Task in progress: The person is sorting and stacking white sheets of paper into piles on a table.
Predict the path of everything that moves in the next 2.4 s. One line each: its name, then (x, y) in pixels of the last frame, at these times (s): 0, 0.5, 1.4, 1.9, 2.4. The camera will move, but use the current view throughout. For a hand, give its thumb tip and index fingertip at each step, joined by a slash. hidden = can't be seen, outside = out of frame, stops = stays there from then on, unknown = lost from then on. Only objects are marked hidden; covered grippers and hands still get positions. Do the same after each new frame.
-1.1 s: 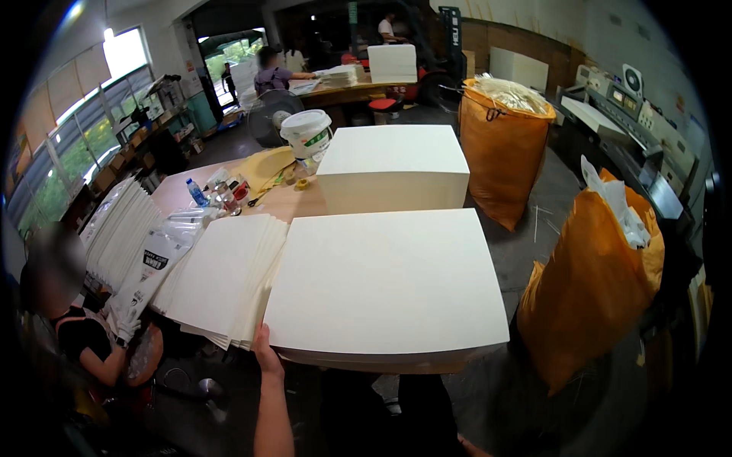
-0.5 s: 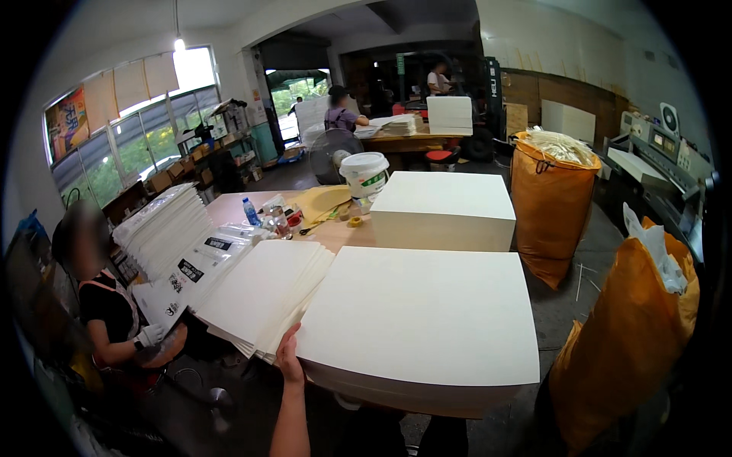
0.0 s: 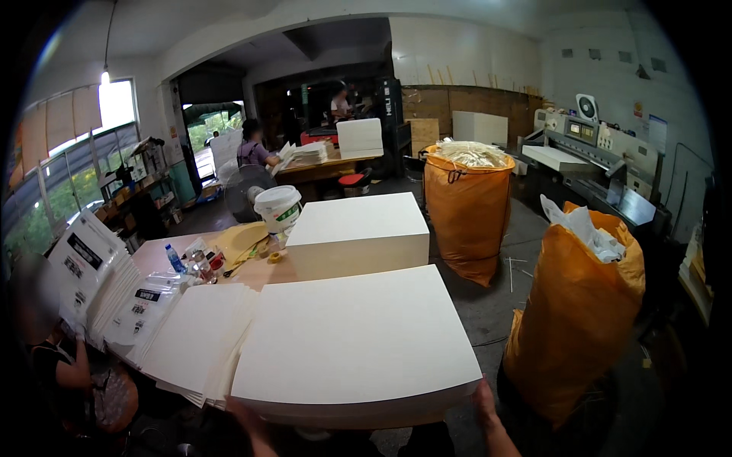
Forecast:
bunch of large white paper sheets: (352, 335) (352, 335) (352, 335) (352, 335) (369, 333)
left hand: (227, 396)/(240, 381) (243, 390)/(254, 378) (273, 364)/(278, 351) (408, 369)/(414, 360) (414, 387)/(417, 357)
right hand: (484, 378)/(469, 375) (474, 381)/(461, 376) (473, 366)/(463, 352) (468, 370)/(483, 383) (463, 336)/(465, 355)

